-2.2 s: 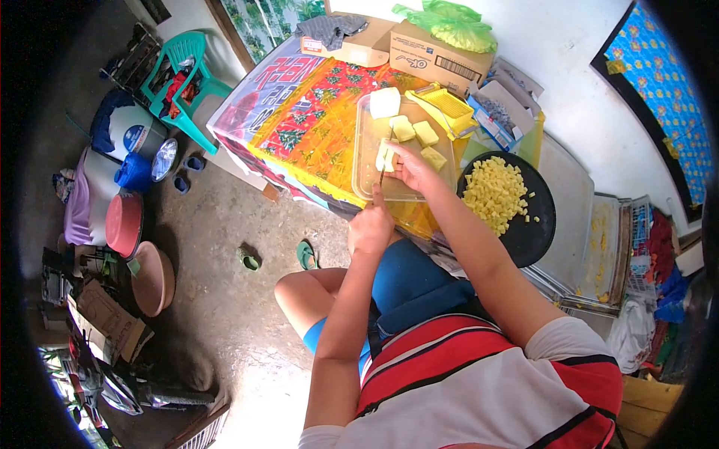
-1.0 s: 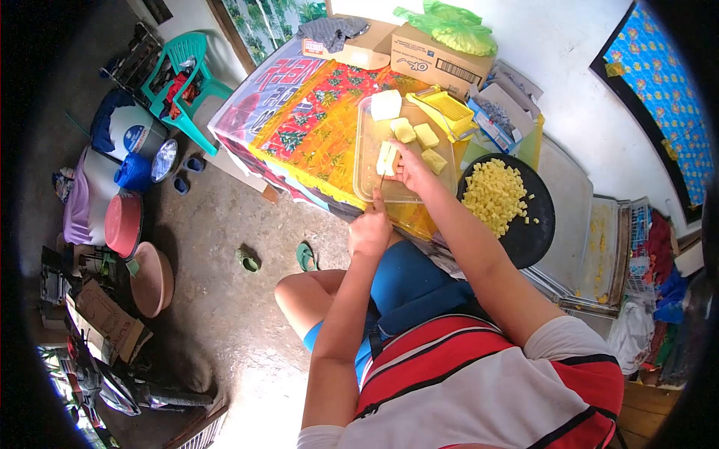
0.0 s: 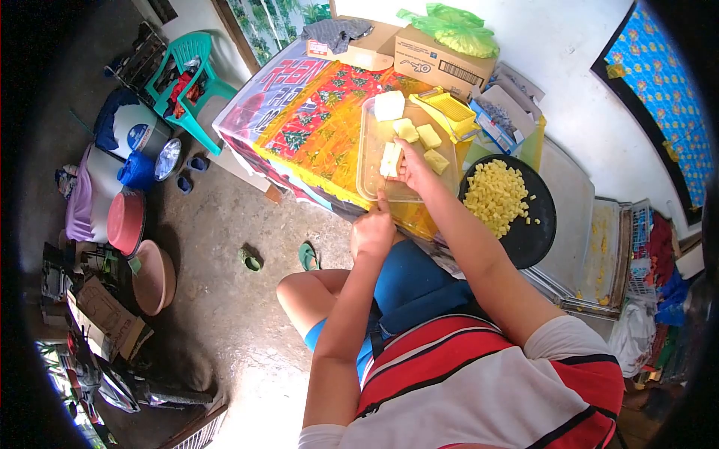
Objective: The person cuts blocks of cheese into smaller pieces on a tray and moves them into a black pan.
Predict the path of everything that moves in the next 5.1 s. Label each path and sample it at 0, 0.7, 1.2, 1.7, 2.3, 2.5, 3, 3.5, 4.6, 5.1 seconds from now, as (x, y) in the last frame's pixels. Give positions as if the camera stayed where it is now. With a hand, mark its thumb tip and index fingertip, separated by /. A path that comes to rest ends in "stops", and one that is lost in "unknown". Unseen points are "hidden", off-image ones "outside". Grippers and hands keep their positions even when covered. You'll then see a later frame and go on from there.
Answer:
kitchen knife: (385, 180) (386, 180) (385, 182) (386, 183) (385, 184) (385, 184) (385, 181) (386, 183) (391, 175) (402, 167)
thick cheese piece: (391, 159) (392, 159) (392, 159) (393, 159) (393, 159) (393, 159) (392, 158) (392, 160) (383, 161) (404, 146)
left hand: (382, 217)/(376, 192) (385, 215)/(379, 190) (383, 215)/(377, 191) (383, 214)/(377, 192) (384, 212)/(377, 190) (385, 212)/(378, 191) (384, 208)/(378, 189) (387, 201)/(382, 195) (389, 205)/(387, 195) (396, 197)/(403, 188)
right hand: (396, 137)/(387, 149) (400, 135)/(388, 150) (400, 135)/(388, 149) (401, 136)/(389, 149) (402, 136)/(390, 149) (403, 134)/(389, 149) (393, 141)/(388, 147) (390, 144)/(387, 148) (401, 172)/(415, 161) (422, 127)/(402, 132)

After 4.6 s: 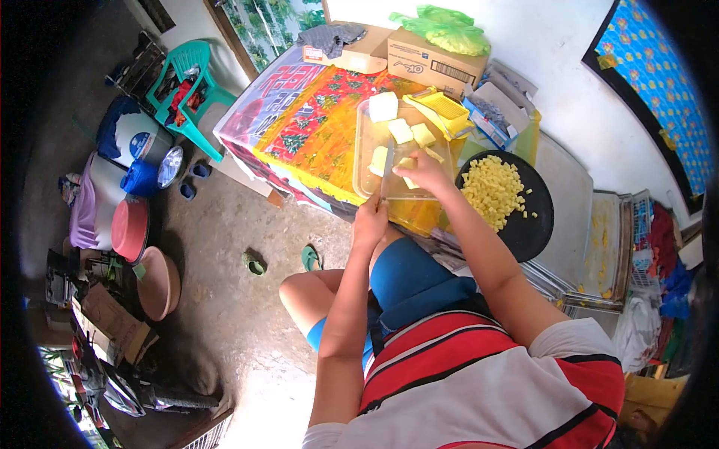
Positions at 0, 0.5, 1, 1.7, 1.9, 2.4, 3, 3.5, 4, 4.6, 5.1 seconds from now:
kitchen knife: (386, 174) (396, 165) (365, 161) stops
thick cheese piece: (379, 161) (398, 145) (407, 150) (398, 135) (388, 141) stops
cheese slice: (408, 174) (412, 181) (412, 181) (412, 181) (412, 181) (407, 173) (409, 172) (409, 173) (420, 129) (421, 124) hidden
cheese slice: (435, 156) (435, 156) (435, 156) (435, 156) (435, 156) (435, 156) (435, 156) (435, 156) (431, 154) (426, 151) (416, 120)
left hand: (384, 203)/(382, 193) (390, 194)/(397, 185) (376, 194)/(367, 176) (379, 188)/(368, 180) (393, 199)/(386, 186) (402, 211)/(396, 197) (398, 200)/(395, 197) (396, 191)/(392, 189) stops
right hand: (396, 170)/(410, 160) (413, 125)/(395, 131) (417, 133)/(403, 137) (392, 146)/(402, 127) (384, 149)/(390, 127) (405, 178)/(411, 153) (403, 187)/(413, 162) (403, 186)/(414, 159) (416, 143)/(425, 117) (429, 163)/(434, 141) (412, 133)/(419, 113)

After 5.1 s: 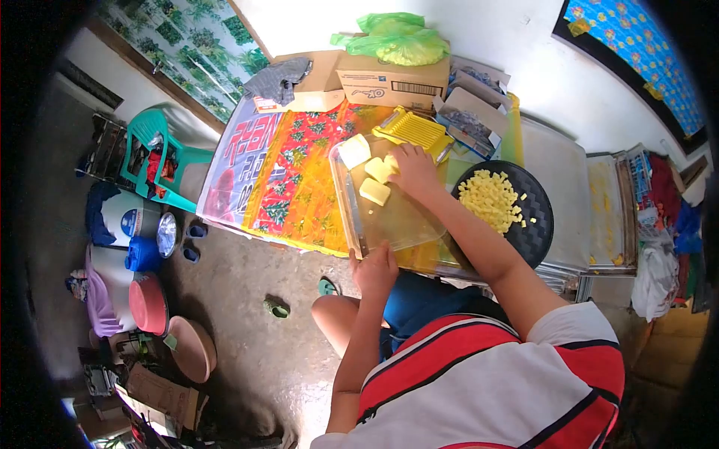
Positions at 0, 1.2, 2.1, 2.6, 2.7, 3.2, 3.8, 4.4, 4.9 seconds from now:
kitchen knife: (356, 213) (356, 213) (345, 214) (354, 223) (356, 226) (351, 239) (347, 242) (351, 244) (355, 237)
large cheese block: (354, 152) (354, 152) (354, 152) (354, 152) (354, 152) (345, 152) (378, 210) stops
thick cheese piece: (375, 191) (368, 163) (371, 176) (371, 176) (371, 176) (371, 176) (371, 176) (372, 176) (362, 163)
cheese slice: (377, 169) (377, 169) (377, 169) (377, 169) (377, 169) (377, 169) (377, 169) (377, 180) (363, 167)
left hand: (388, 250)/(385, 243) (390, 256)/(387, 250) (354, 248)/(344, 237) (362, 259)/(351, 245) (365, 260)/(353, 247) (363, 275)/(349, 260) (360, 280)/(346, 266) (360, 283)/(348, 269) (363, 278)/(353, 264)
right hand: (391, 178)/(393, 154) (369, 168)/(371, 144) (380, 214)/(376, 214) (380, 169)/(375, 146) (354, 163)/(347, 135) (337, 156)/(344, 141) (385, 228)/(381, 204) (390, 182)/(354, 167) (364, 177)/(341, 153)

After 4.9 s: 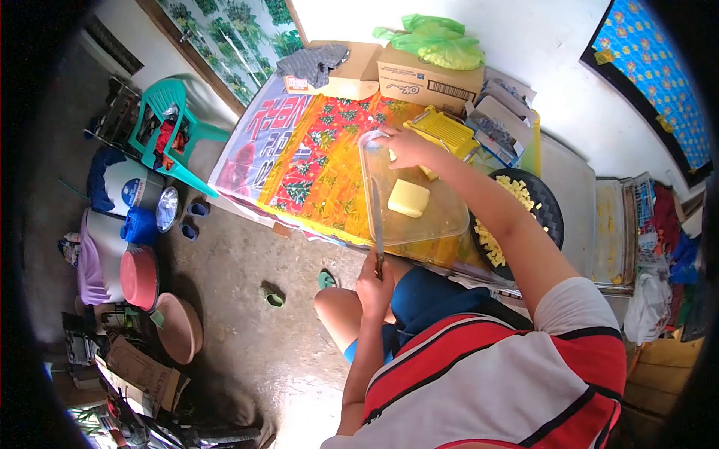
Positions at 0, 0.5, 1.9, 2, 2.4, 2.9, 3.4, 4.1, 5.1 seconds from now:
kitchen knife: (377, 224) (377, 232) (388, 215) (388, 215) (391, 215) (391, 214) (391, 214) (391, 213) (400, 211)
large cheese block: (408, 199) (401, 194) (400, 187) stops
left hand: (385, 265)/(375, 250) (384, 273)/(371, 252) (398, 252)/(385, 231) (398, 252)/(385, 231) (401, 250)/(388, 228) (400, 250)/(388, 228) (400, 250)/(388, 228) (400, 249)/(385, 225) (408, 250)/(396, 227)
right hand: (393, 167)/(374, 140) (407, 217)/(403, 177) (408, 202)/(417, 174) stops

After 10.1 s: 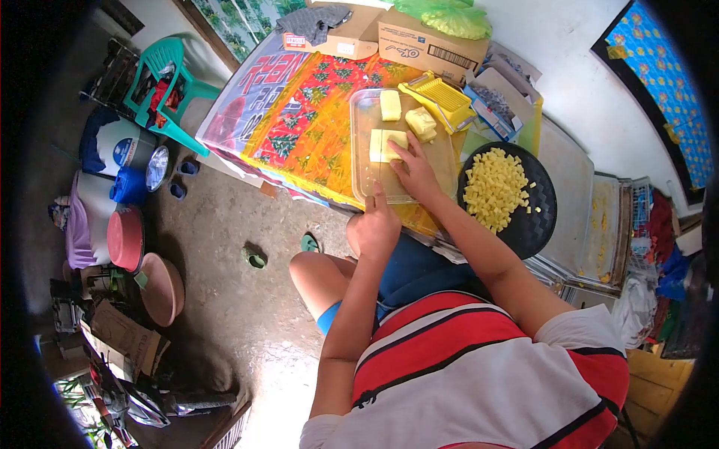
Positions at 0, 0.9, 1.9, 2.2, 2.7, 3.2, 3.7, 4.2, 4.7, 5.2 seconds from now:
left hand: (385, 207)/(373, 183) (392, 209)/(382, 182) (396, 207)/(385, 185) (398, 209)/(383, 182) (400, 208)/(385, 182) (410, 206)/(385, 183) (416, 209)/(387, 185) (397, 206)/(384, 181) (397, 210)/(384, 182) (384, 208)/(374, 185)
right hand: (394, 164)/(392, 142) (397, 158)/(404, 132) unknown

